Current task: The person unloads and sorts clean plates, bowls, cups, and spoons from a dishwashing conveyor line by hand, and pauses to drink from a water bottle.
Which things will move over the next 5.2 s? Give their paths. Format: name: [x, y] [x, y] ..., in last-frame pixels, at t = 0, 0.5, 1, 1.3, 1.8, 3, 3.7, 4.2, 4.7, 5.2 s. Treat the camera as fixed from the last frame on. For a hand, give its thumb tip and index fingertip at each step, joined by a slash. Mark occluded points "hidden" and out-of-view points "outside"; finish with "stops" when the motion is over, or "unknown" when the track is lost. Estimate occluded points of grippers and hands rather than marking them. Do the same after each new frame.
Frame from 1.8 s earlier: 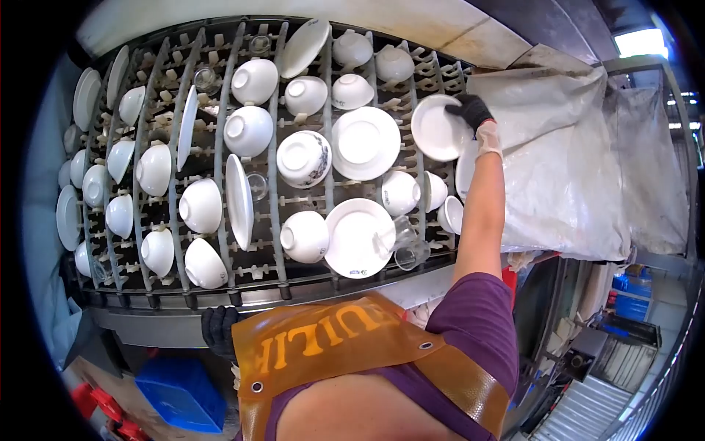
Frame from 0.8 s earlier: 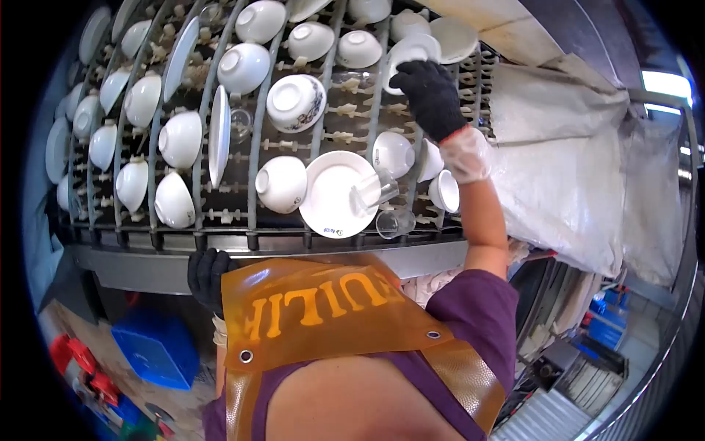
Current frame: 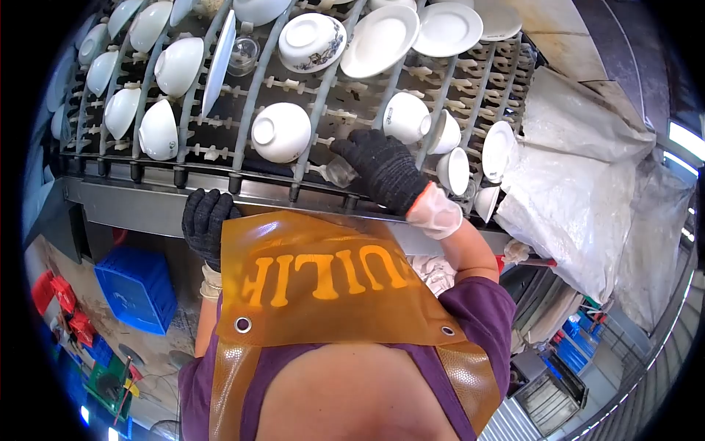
clear drinking glass: [339, 171] [349, 128] stops
clear drinking glass: [396, 191] [396, 191] [340, 175] [338, 162] stops
white plate with logo: [499, 151] [499, 151] [499, 151] [499, 151] [499, 151] [487, 157] [472, 78] stops
white cup: hidden hidden hidden hidden [539, 129] [539, 129] [528, 106] [500, 76] stops
clear drinking glass: hidden hidden hidden hidden hidden hidden hidden [503, 131] [515, 116] [515, 116]
left hand: [231, 207]/[228, 200] [247, 208]/[245, 202] [261, 209]/[261, 204] [271, 210]/[270, 206] [290, 214]/[291, 210] [316, 223]/[315, 219] [347, 227]/[345, 221] [363, 227]/[360, 219] [377, 233]/[372, 221] [388, 232]/[390, 229]
right hand: [356, 179]/[343, 143] [375, 173]/[372, 144] [340, 176]/[352, 142] [419, 173]/[434, 150] [431, 163]/[460, 139] [503, 144]/[498, 120] [516, 108]/[528, 93] [504, 140]/[514, 117] [530, 143]/[540, 133] [530, 154]/[548, 146]

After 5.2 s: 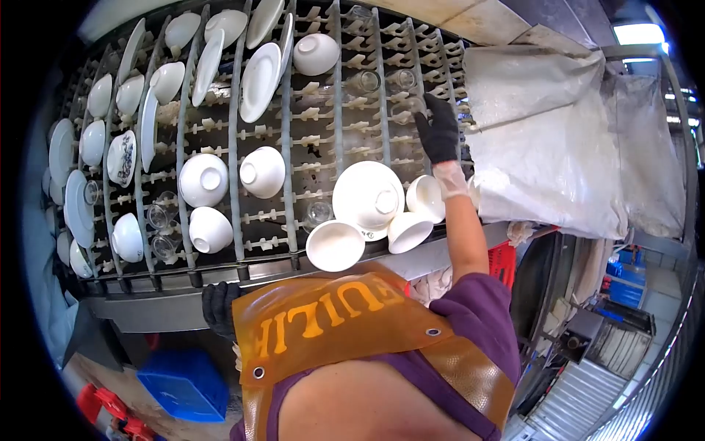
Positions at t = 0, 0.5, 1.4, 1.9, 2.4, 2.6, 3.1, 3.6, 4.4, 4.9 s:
white bowl: [335, 245] [335, 245] [335, 245] [335, 241] [339, 154] [319, 135] [334, 144] stops
white plate with logo: [367, 200] [367, 200] [367, 200] [435, 184] [429, 155] stops
white bowl: [426, 198] [426, 198] [367, 147] [380, 155] stops
small white bowl: [409, 233] [409, 233] [409, 233] [409, 233] [430, 223] [436, 215] [443, 225] stops
small white bowl: hidden hidden [476, 196] [476, 196] [476, 196] [476, 196] [480, 192] [457, 203] stops
white cup: hidden hidden [483, 134] [483, 134] [483, 134] [483, 134] [483, 134] [487, 139] [525, 156] [525, 156]
white cup: hidden hidden hidden hidden hidden hidden hidden hidden [481, 150] [503, 158]
left hand: [242, 292]/[238, 290] [260, 287]/[257, 288] [282, 284]/[279, 280] [338, 271]/[342, 255] [314, 161]/[319, 130] [320, 111]/[312, 96] [377, 177]/[381, 157] [438, 214]/[461, 189] [438, 209]/[451, 185] [435, 207]/[453, 182]
right hand: [416, 116]/[433, 91] [451, 104]/[467, 95] [385, 171]/[389, 156] [456, 176]/[455, 160] [421, 234]/[425, 202] [423, 237]/[417, 210] [457, 206]/[467, 184] [466, 150]/[472, 136] [491, 96]/[493, 93] [482, 175]/[493, 156]

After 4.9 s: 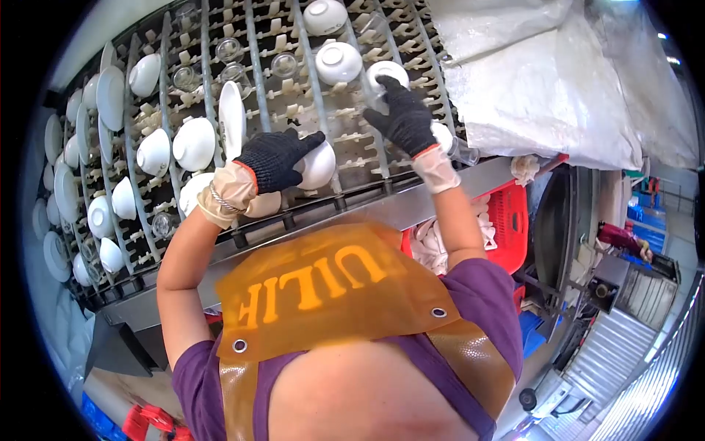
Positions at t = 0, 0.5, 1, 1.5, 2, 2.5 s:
small white bowl: [315, 163] [317, 165] [328, 168] [338, 174] stops
white cup: [388, 77] [441, 70] stops
left hand: [293, 177]/[316, 135] [292, 178]/[317, 136] [314, 190]/[330, 145] unknown
right hand: [367, 112]/[381, 81] [455, 157]/[464, 129] [438, 96]/[449, 75] [432, 97]/[427, 74] [369, 197]/[352, 184] [355, 248]/[333, 230]

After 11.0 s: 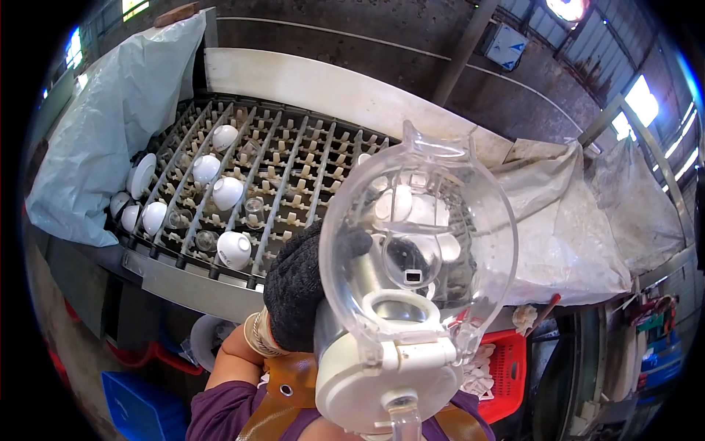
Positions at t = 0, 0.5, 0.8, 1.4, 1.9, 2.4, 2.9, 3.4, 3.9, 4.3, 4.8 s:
clear drinking glass: hidden hidden hidden hidden hidden hidden [301, 257] [301, 257] [314, 246] [324, 238] [317, 246]
right hand: [380, 257]/[382, 244] [382, 211]/[384, 195] [346, 152]/[347, 130] [354, 146]/[358, 138] [378, 152]/[375, 136] [449, 177]/[446, 169] [395, 174]/[395, 166] [362, 155]/[368, 155] [407, 174]/[411, 175] [419, 163]/[418, 168] [421, 194]/[420, 191]

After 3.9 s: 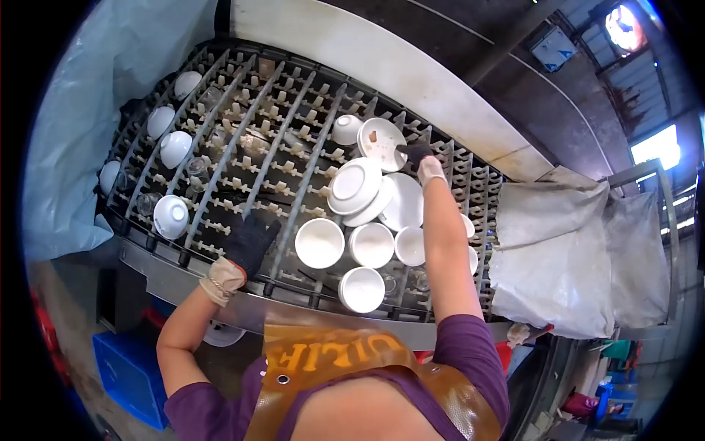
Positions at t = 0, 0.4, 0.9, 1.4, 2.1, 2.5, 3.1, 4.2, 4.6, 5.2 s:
white plate: [402, 202] [402, 202] [401, 200] [415, 153] stops
white plate: [355, 185] [355, 185] [355, 185] [354, 184] [345, 186] [332, 155] [336, 159] [336, 159] hidden hidden
white plate: [370, 206] [370, 206] [370, 206] [368, 202] [402, 201] stops
white bowl: [319, 243] [319, 243] [319, 243] [327, 243] [315, 221] stops
white bowl: [371, 245] [371, 245] [371, 245] [371, 245] [371, 245] [371, 245] [442, 251] [449, 265] stops
white bowl with orange stain: hidden hidden hidden hidden hidden hidden [380, 253] [387, 252] [366, 205] [388, 223]
white cup: [411, 246] [411, 246] [411, 246] [411, 246] [406, 244] [442, 208] [428, 220] stops
white cup: [471, 260] [471, 260] [471, 260] [471, 260] [471, 260] [471, 260] hidden [463, 255] [462, 242] [462, 242]
left hand: [262, 243]/[275, 224] [283, 253]/[287, 213] [273, 253]/[277, 224] [322, 259]/[326, 244] [363, 165]/[371, 165] [345, 137]/[337, 106] [369, 184]/[369, 164] [362, 255]/[373, 250] [369, 193]/[363, 182] [363, 318]/[367, 303]
right hand: [395, 148]/[399, 149] [408, 142]/[406, 146] [404, 176]/[405, 171] [390, 200]/[384, 184] [406, 219]/[409, 207] [424, 235]/[429, 220] [452, 250]/[445, 250] [469, 250]/[469, 241] [408, 262]/[407, 247] [407, 273]/[406, 251]

